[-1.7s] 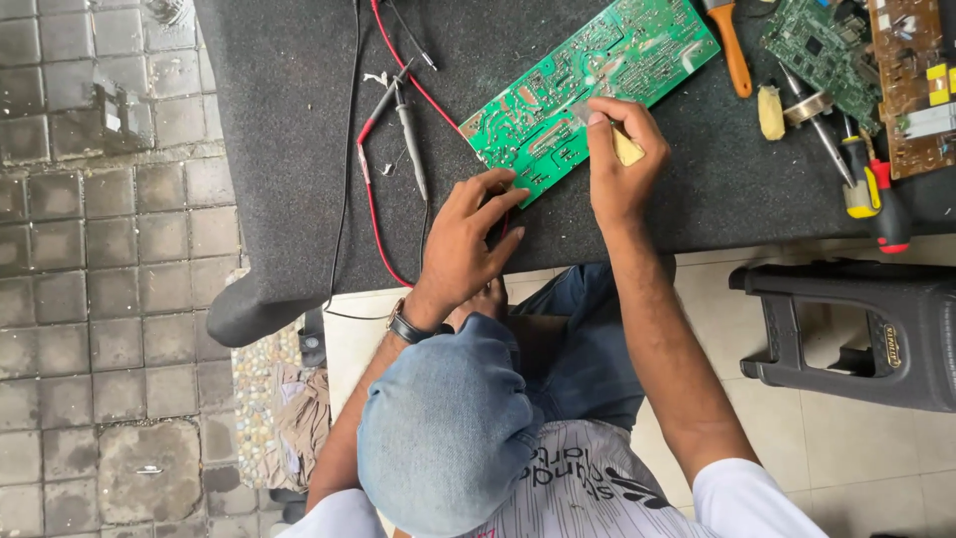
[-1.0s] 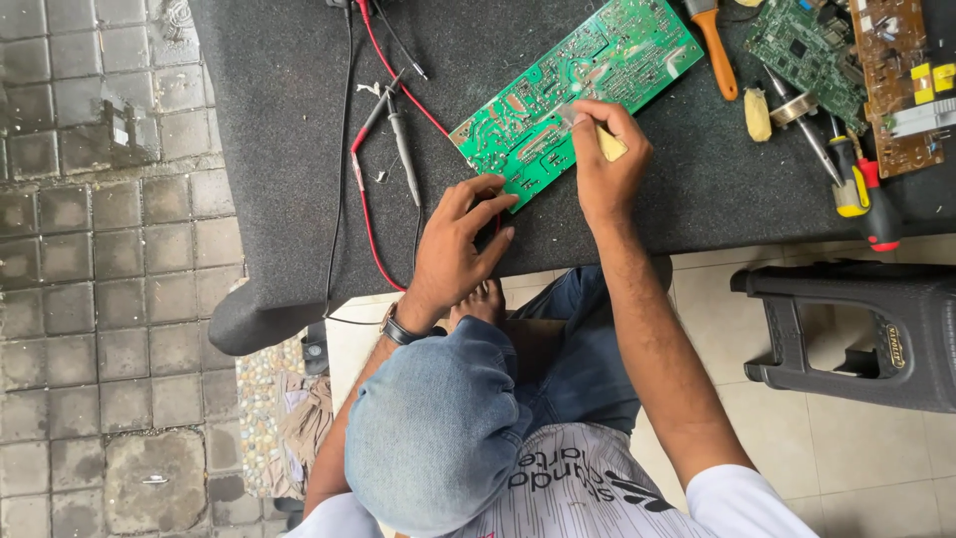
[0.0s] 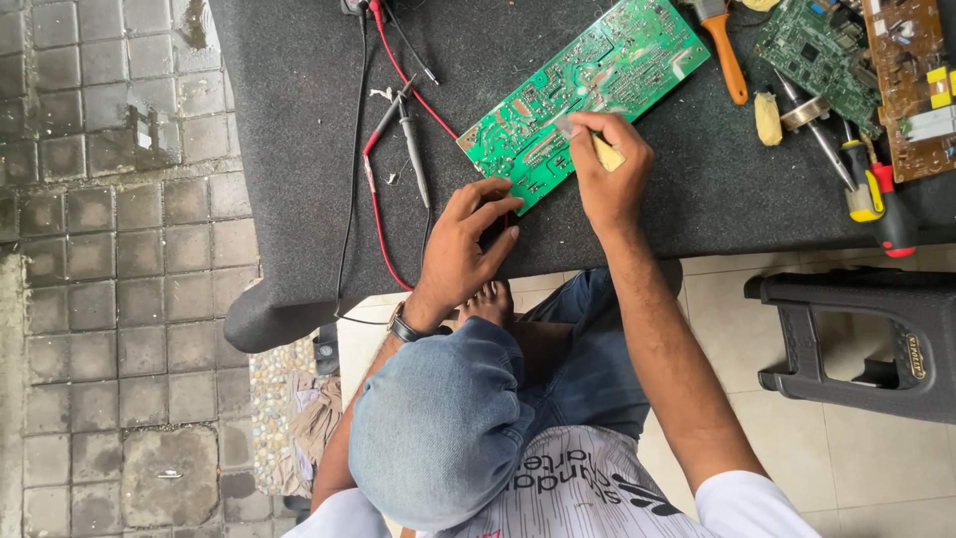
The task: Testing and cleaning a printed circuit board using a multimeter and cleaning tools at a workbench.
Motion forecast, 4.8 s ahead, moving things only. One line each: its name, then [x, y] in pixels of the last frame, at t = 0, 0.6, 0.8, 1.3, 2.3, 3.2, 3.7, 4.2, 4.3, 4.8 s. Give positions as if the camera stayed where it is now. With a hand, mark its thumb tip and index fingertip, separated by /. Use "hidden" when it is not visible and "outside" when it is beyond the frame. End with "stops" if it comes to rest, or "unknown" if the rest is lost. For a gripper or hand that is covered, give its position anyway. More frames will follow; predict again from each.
small blade with yellow taped handle: [590, 140] [582, 147] [582, 150] [588, 149] [587, 146] [570, 165] [581, 157] [570, 164] [578, 156] [569, 165]
right hand: [576, 132]/[567, 122] [574, 134]/[564, 124] [574, 136]/[565, 126] [569, 140]/[561, 129] [567, 138]/[559, 128] [559, 148]/[551, 139] [564, 145]/[555, 136] [560, 147]/[550, 137] [564, 144]/[555, 134] [557, 150]/[547, 140]

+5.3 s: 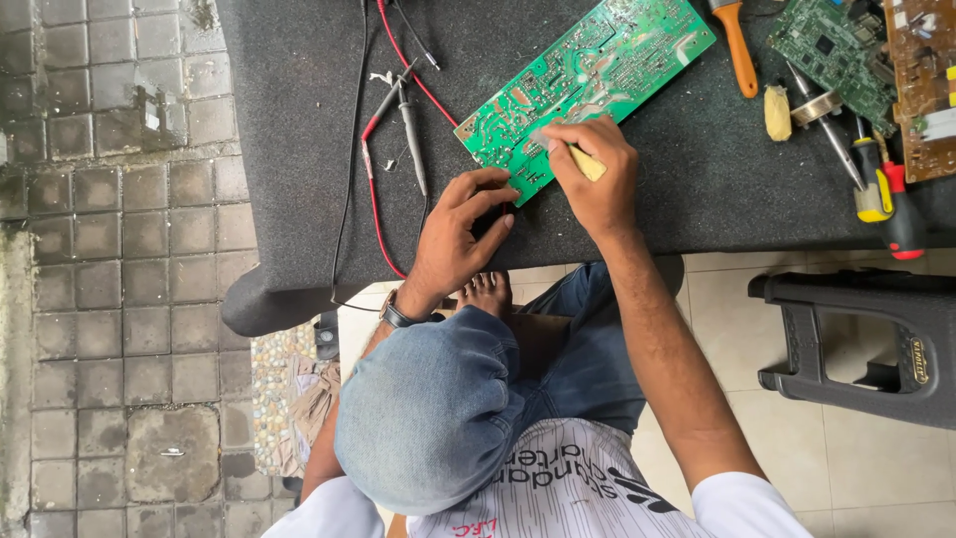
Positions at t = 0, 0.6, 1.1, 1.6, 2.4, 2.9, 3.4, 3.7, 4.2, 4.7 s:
right hand: [557, 138]/[546, 127] [554, 139]/[544, 131] [548, 142]/[539, 133] [550, 140]/[540, 132] [550, 141]/[542, 132] [545, 145]/[535, 135] [547, 142]/[536, 133] [540, 145]/[529, 136] [543, 145]/[535, 135] [543, 149]/[536, 143]

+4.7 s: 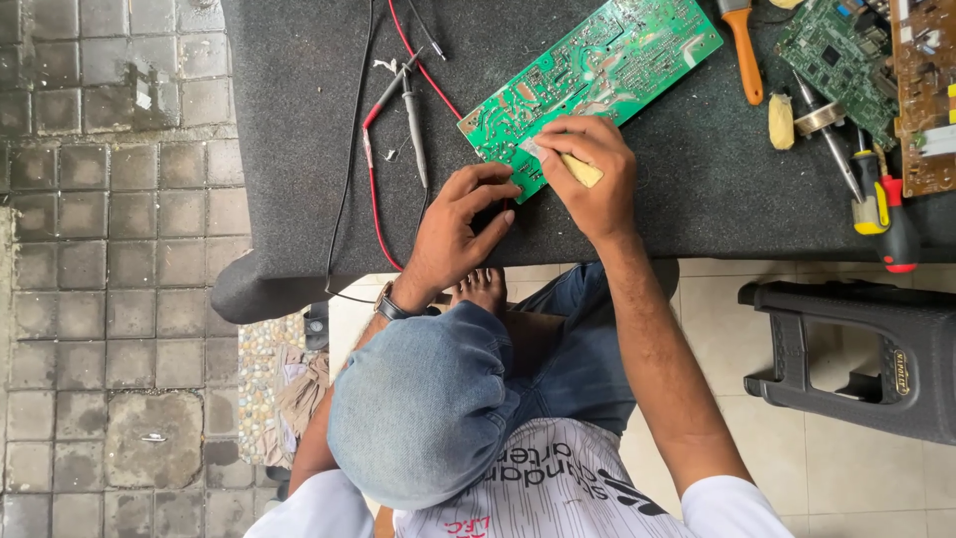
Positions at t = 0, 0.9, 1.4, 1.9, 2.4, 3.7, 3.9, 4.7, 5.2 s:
small blade with yellow taped handle: [563, 160] [677, 138] [685, 138] [676, 90] [676, 90] [676, 90] [676, 90] hidden hidden
gray multimeter probe with red lead: [388, 93] [397, 51] [391, 91] [417, 117] [521, 130] [441, 72] [425, 62] [486, 95] [483, 96]
gray multimeter probe with black lead: [415, 131] [415, 131] [395, 132] [412, 163] [512, 135] [618, 33] outside [610, 82] [595, 90]
left hand: [511, 214]/[518, 194] [400, 111]/[384, 73] [400, 120]/[374, 117] [436, 136]/[411, 153] [531, 132]/[513, 154] [464, 106]/[481, 97] [467, 96]/[469, 86] [487, 109]/[504, 92] [485, 107]/[500, 88]
right hand: [548, 146]/[541, 139] [675, 115]/[700, 91] [689, 115]/[720, 97] [620, 132]/[624, 118] [512, 134]/[522, 77] outside outside [553, 72]/[551, 71] [539, 73]/[533, 75]

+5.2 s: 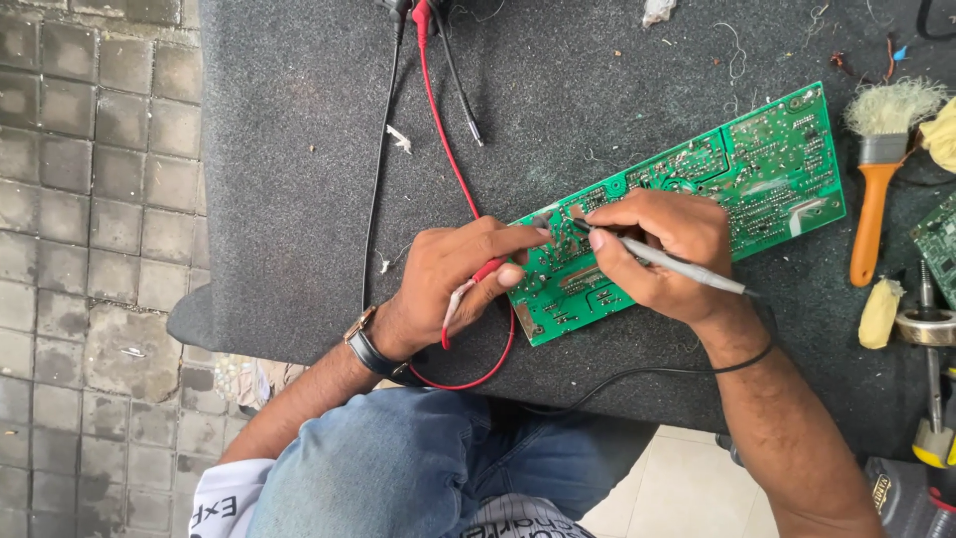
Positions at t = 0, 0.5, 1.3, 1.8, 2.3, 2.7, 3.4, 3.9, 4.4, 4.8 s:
gray multimeter probe with red lead: [515, 247] [510, 237] [509, 237] [509, 237] [505, 239] [505, 241] [498, 243] [497, 244] [494, 247] [494, 253]
left hand: [515, 273]/[542, 237] [515, 257]/[543, 225] [513, 253]/[538, 226] [511, 253]/[537, 229] [510, 254]/[534, 229] [508, 255]/[532, 229] [508, 258]/[530, 231] [504, 258]/[529, 232] [496, 261]/[526, 235] [494, 271]/[527, 247]

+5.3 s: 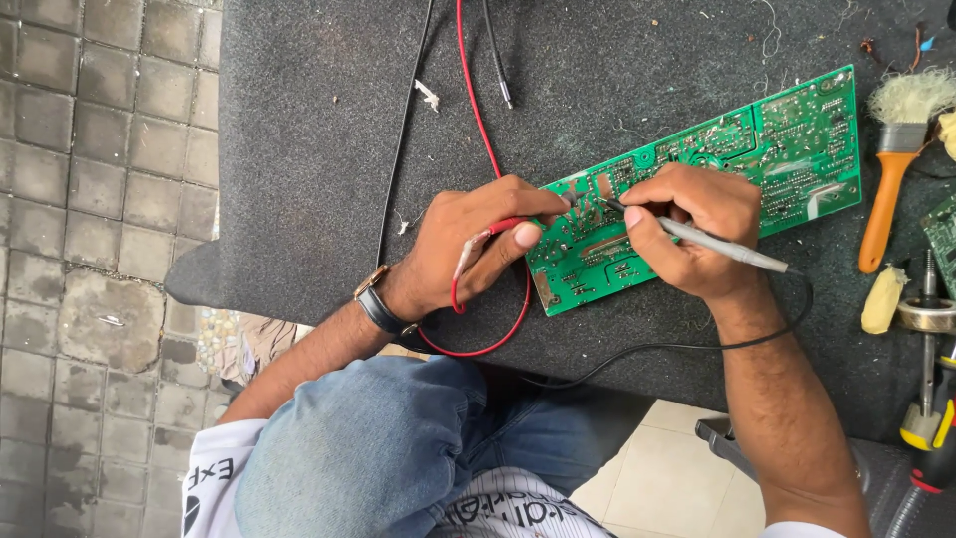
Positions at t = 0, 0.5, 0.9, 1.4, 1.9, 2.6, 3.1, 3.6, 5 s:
right hand: [630, 201]/[627, 205] [626, 201]/[623, 200] [621, 202]/[619, 201] [617, 198]/[616, 198] [611, 198]/[612, 198] [612, 200]/[614, 200] [612, 200]/[611, 202] [638, 196]/[637, 203] [623, 201]/[619, 209]

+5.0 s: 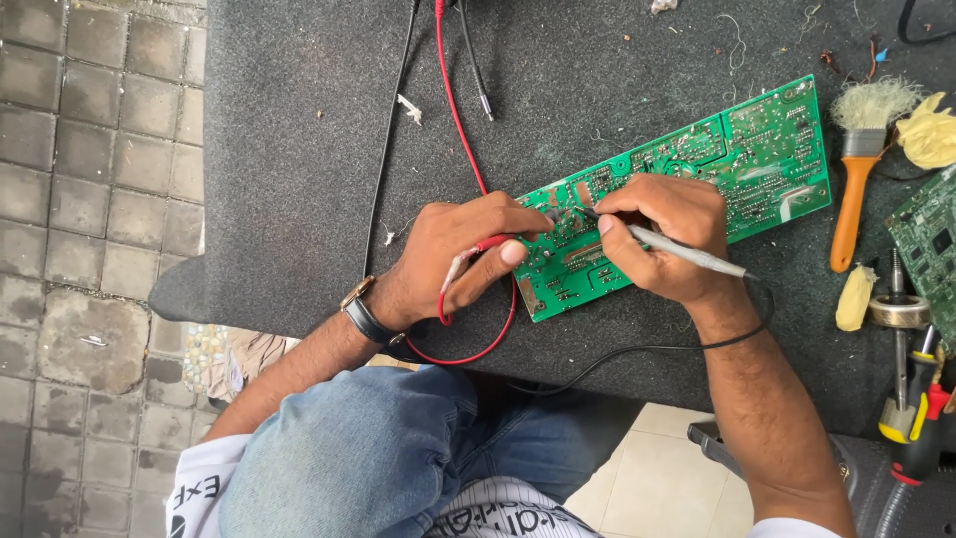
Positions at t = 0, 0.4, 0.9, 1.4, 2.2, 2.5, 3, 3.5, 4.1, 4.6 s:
gray multimeter probe with red lead: [521, 229] [527, 224] [526, 224] [524, 223] [523, 224] [527, 225] [536, 221] stops
gray multimeter probe with black lead: [668, 247] [669, 246] [666, 244] [668, 245] [667, 245] [725, 230] [695, 233] [689, 230] stops
left hand: [520, 248]/[552, 228] [524, 246]/[554, 225] [525, 245]/[553, 223] [526, 243]/[554, 220] [527, 242]/[554, 222] [527, 249]/[555, 226] [534, 255]/[561, 219] [540, 244]/[569, 213] stops
right hand: [603, 209]/[600, 216] [601, 211]/[598, 216] [602, 211]/[599, 215] [600, 210]/[600, 218] [597, 212]/[599, 219] [646, 193]/[646, 198] [628, 194]/[622, 205] [622, 191]/[615, 195] stops

